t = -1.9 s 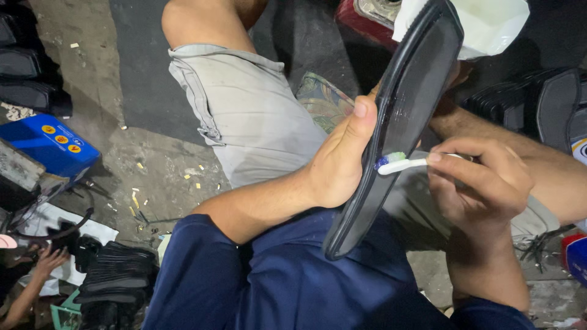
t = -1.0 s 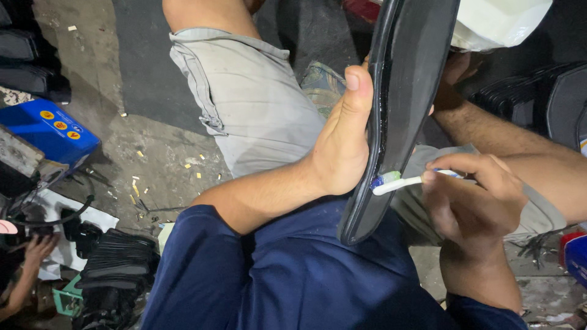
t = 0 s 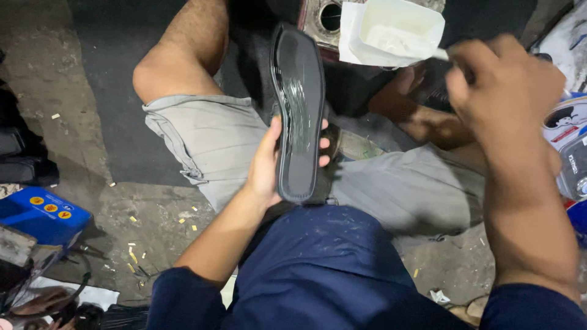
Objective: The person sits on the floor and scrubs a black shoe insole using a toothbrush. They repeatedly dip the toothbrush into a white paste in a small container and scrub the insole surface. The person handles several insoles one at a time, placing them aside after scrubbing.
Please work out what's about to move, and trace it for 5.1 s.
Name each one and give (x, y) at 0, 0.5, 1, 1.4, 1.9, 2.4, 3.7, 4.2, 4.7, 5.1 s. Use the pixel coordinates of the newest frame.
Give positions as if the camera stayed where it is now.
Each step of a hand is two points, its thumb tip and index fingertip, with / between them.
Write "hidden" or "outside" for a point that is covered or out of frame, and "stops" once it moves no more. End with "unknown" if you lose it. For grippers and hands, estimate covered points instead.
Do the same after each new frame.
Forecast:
white toothbrush: (445, 55) (374, 144) (372, 148) (366, 160) (361, 171) (363, 173) (380, 183) (492, 106) (462, 133) (398, 140)
black shoe insole: (299, 115) (334, 91) (333, 87) (332, 94) (331, 99) (338, 111) (351, 128) (376, 137) (352, 103) (359, 151)
left hand: (275, 115)/(319, 115) (304, 116)/(340, 99) (306, 111)/(335, 86) (302, 107)/(336, 84) (303, 105)/(347, 115) (313, 105)/(352, 120) (328, 113)/(369, 139) (316, 109)/(370, 128) (292, 136)/(252, 47) (337, 193)/(320, 124)
right hand: (457, 70)/(459, 61) (379, 149)/(376, 138) (378, 146)/(377, 140) (373, 157)/(375, 152) (369, 170)/(370, 163) (372, 173)/(371, 164) (398, 182)/(393, 173) (457, 108)/(450, 68) (430, 133)/(437, 110) (410, 147)/(417, 138)

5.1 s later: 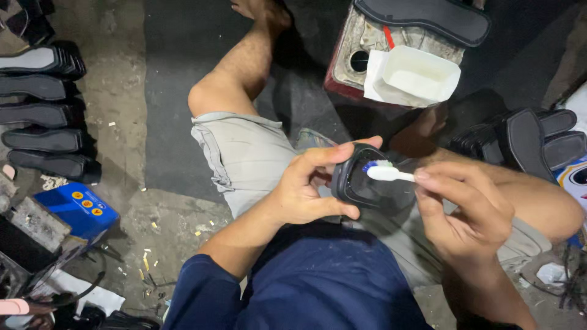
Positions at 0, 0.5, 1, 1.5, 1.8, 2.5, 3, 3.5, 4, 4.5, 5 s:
white toothbrush: (415, 178) (405, 182) (405, 185) (409, 187) (410, 190) (443, 95) (437, 151) (428, 149) (411, 161) (388, 177) (374, 189)
black shoe insole: (378, 182) (373, 184) (374, 193) (372, 199) (372, 203) (348, 185) (357, 165) (366, 179) (369, 164) (361, 150) (354, 145)
left hand: (353, 217)/(348, 153) (356, 218)/(351, 153) (356, 222)/(357, 148) (350, 224)/(362, 144) (347, 218)/(361, 139) (333, 158)/(368, 166) (329, 146)/(364, 134) (343, 166)/(377, 148) (343, 156)/(376, 129) (336, 145)/(363, 118) (324, 133)/(359, 119)
right hand: (425, 186)/(431, 179) (411, 185)/(415, 177) (411, 191)/(415, 179) (420, 188)/(420, 176) (423, 194)/(422, 178) (440, 95)/(442, 87) (443, 156)/(444, 148) (432, 152)/(435, 146) (420, 166)/(421, 158) (395, 179)/(396, 176) (382, 190)/(381, 185)

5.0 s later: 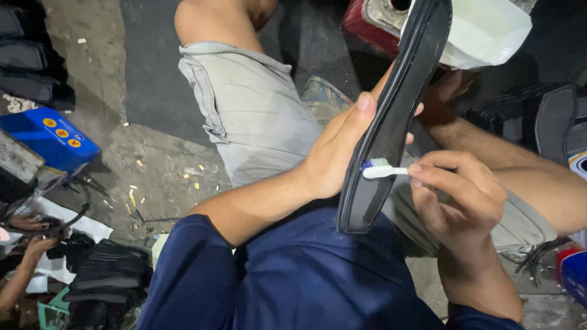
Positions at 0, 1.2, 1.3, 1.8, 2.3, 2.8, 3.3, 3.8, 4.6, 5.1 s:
white toothbrush: (406, 171) (380, 196) (379, 196) (382, 195) (385, 196) (386, 205) (560, 183) (581, 195) (548, 161) (454, 156)
black shoe insole: (394, 115) (374, 117) (374, 119) (374, 135) (378, 141) (375, 138) (366, 148) (371, 144) (413, 123) (420, 157)
left hand: (362, 96)/(403, 80) (349, 80)/(398, 88) (350, 81)/(400, 95) (355, 88)/(398, 113) (362, 91)/(403, 126) (359, 85)/(401, 116) (361, 92)/(410, 135) (341, 65)/(396, 85) (356, 174)/(359, 85) (365, 213)/(383, 152)
right hand: (416, 173)/(418, 168) (386, 193)/(390, 195) (385, 192)/(389, 195) (394, 203)/(397, 193) (399, 201)/(398, 191) (396, 207)/(399, 194) (481, 180)/(573, 119) (469, 178)/outside (524, 177)/(583, 151) (459, 159)/(469, 151)

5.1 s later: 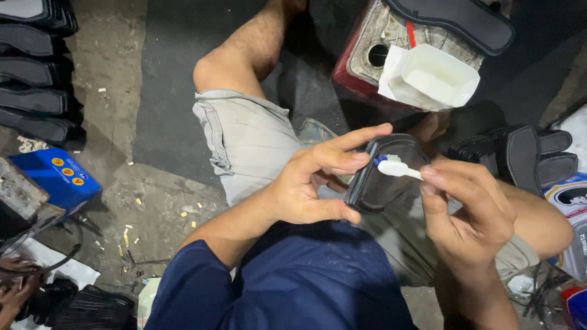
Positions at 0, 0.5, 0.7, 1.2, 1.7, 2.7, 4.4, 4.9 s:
white toothbrush: (420, 175) (415, 186) (413, 189) (420, 188) (420, 190) outside (344, 124) (329, 158)
black shoe insole: (390, 172) (385, 169) (381, 169) (376, 180) (378, 184) (341, 160) hidden outside
left hand: (350, 222)/(360, 167) (356, 214)/(363, 157) (358, 213)/(364, 156) (355, 209)/(366, 154) (357, 211)/(368, 158) (309, 110)/(361, 120) unknown
right hand: (425, 179)/(431, 170) (419, 190)/(426, 183) (419, 188)/(424, 183) (425, 183)/(431, 182) (427, 186)/(433, 182) (559, 168)/(583, 161) (338, 121)/(346, 109) (325, 163)/(325, 152)

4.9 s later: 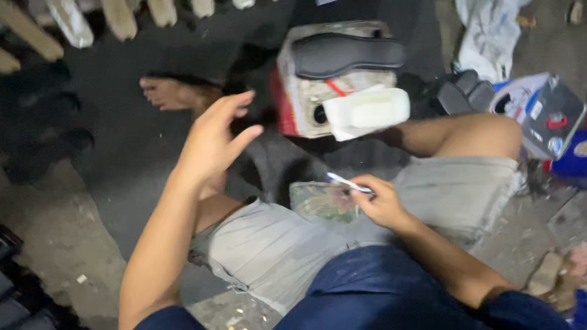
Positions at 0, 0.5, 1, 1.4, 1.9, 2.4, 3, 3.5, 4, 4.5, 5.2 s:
white toothbrush: (352, 184) (362, 218) (417, 186) (510, 98) (508, 85) (504, 127) (495, 131) (486, 143) (483, 151) (480, 157) (471, 168)
black shoe insole: (347, 54) (369, 93) (415, 114) (394, 168) (404, 157) (447, 157) (511, 173) (492, 168) (484, 164) (479, 160) (478, 149)
left hand: (249, 134)/(241, 100) (319, 116)/(324, 65) (434, 84)/(437, 58) (341, 117)/(377, 112) (345, 112)/(385, 105) (377, 107)/(429, 107) (446, 135)/(455, 109) (441, 132)/(454, 116) (435, 128)/(461, 131) (434, 123)/(461, 130) (430, 114)/(466, 113)
right hand: (350, 189)/(348, 180) (369, 231)/(365, 220) (424, 199)/(421, 190) (512, 105)/(514, 98) (511, 98)/(513, 91) (513, 135)/(512, 127) (499, 137)/(508, 130) (495, 145)/(500, 137) (491, 155)/(495, 146) (488, 158)/(493, 147) (478, 165)/(483, 156)

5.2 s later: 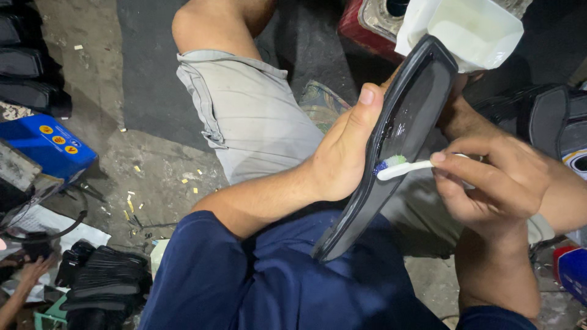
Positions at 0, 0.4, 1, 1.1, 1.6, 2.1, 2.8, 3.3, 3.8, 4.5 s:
white toothbrush: (426, 164) (420, 169) (443, 155) (467, 119) (446, 157) (421, 150) (424, 153) (412, 164) (401, 178) (390, 191)
black shoe insole: (393, 148) (393, 141) (380, 150) (384, 158) (358, 157) (386, 125) (393, 118) (384, 106) (375, 107) (362, 103)
left hand: (368, 89)/(430, 95) (360, 83)/(418, 75) (351, 87)/(412, 100) (359, 84)/(420, 110) (332, 130)/(382, 149) (353, 118)/(403, 134) (360, 119)/(403, 126) (348, 101)/(398, 105) (336, 87)/(396, 94) (324, 73)/(389, 85)
right hand: (436, 162)/(441, 153) (432, 172)/(436, 160) (446, 158)/(452, 152) (465, 136)/(470, 134) (451, 164)/(456, 157) (431, 151)/(434, 146) (434, 152)/(439, 150) (417, 162)/(426, 159) (407, 173)/(414, 173) (398, 188)/(404, 189)

